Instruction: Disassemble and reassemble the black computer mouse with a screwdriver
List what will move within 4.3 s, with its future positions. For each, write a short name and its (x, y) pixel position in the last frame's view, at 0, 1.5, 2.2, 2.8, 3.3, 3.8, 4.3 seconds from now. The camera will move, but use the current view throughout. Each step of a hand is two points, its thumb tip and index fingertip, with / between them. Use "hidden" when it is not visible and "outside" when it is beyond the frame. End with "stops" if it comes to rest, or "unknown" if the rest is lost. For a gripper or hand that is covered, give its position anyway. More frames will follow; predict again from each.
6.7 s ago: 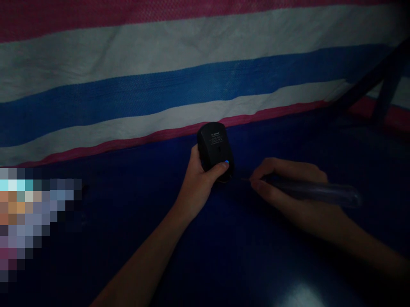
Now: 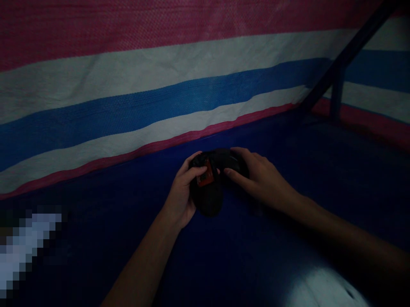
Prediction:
black mouse base: (207, 189) (218, 196) stops
small green and orange circuit board: (205, 174) (239, 160) (253, 153) (247, 154) (255, 146) stops
left hand: (208, 166)/(202, 153) (216, 165)/(214, 154) stops
right hand: (226, 169)/(227, 151) (237, 157)/(233, 150) (253, 138)/(243, 140) (248, 146)/(240, 143) (246, 154)/(241, 142) (249, 151)/(243, 142) (249, 149)/(243, 142)

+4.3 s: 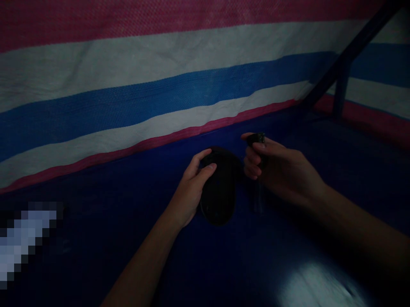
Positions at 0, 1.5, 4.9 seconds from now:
black mouse base: (218, 190) (217, 189) (221, 206)
small green and orange circuit board: (257, 141) (255, 138) (233, 172)
left hand: (217, 162)/(212, 151) (217, 162)/(212, 151) (234, 176)/(235, 178)
right hand: (251, 145)/(244, 138) (255, 136)/(247, 129) unknown

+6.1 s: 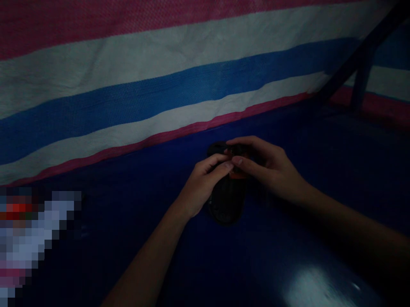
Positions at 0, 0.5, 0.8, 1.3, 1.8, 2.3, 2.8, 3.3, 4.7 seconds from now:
small green and orange circuit board: (236, 165) (246, 151) (261, 141) (260, 144) (260, 148) stops
right hand: (232, 159)/(226, 145) (240, 150)/(243, 132) (251, 143)/(253, 126) (266, 123)/(251, 126) (260, 126)/(246, 134) (259, 124)/(245, 134) (259, 123)/(243, 135) (257, 125)/(242, 137) (253, 126)/(241, 139)

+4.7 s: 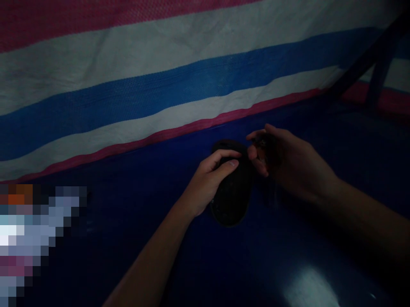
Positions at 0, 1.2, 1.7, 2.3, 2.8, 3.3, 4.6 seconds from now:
small green and orange circuit board: (267, 149) (266, 149) (263, 145) (249, 157) (249, 152) (250, 154) (234, 175)
left hand: (239, 161)/(241, 156) (239, 161)/(241, 156) (240, 163)/(244, 164) (242, 165)/(248, 173) (246, 165)/(249, 178) (244, 164)/(249, 172) (224, 148)/(235, 149)
right hand: (263, 123)/(249, 137) (262, 124)/(249, 138) (258, 147)/(258, 126) (241, 152)/(236, 134) (240, 155)/(238, 135) (245, 146)/(241, 138) (232, 169)/(229, 155)

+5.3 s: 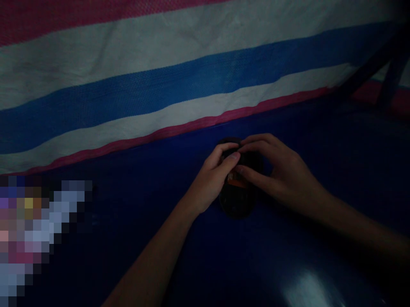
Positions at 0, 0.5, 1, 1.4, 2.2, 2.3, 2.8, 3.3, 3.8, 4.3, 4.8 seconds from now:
black mouse base: (238, 188) (238, 188) (227, 183) (230, 178) (236, 175) (235, 174) (234, 167) (237, 162) (236, 174) stops
black mouse top shell: (232, 140) (236, 142) (239, 144) (241, 146) (247, 149) (244, 151) (243, 150) (239, 148) (238, 162) stops
small green and orange circuit board: (238, 172) (239, 173) (229, 167) (229, 164) (231, 161) (230, 161) (226, 157) hidden hidden hidden hidden
left hand: (241, 152)/(241, 145) (243, 152)/(240, 142) (228, 145)/(234, 146) (230, 144)/(228, 134) (227, 149)/(224, 136) (224, 148)/(224, 137) (207, 136)/(223, 132) (211, 133)/(232, 129) (204, 135)/(226, 136) (207, 138)/(225, 142) (212, 140)/(224, 143)
right hand: (240, 167)/(237, 154) (242, 165)/(232, 153) (245, 159)/(233, 145) (243, 165)/(234, 141) (248, 165)/(249, 125) (246, 170)/(241, 132) (243, 170)/(240, 134) (240, 168)/(239, 137) (244, 184)/(231, 155) stops

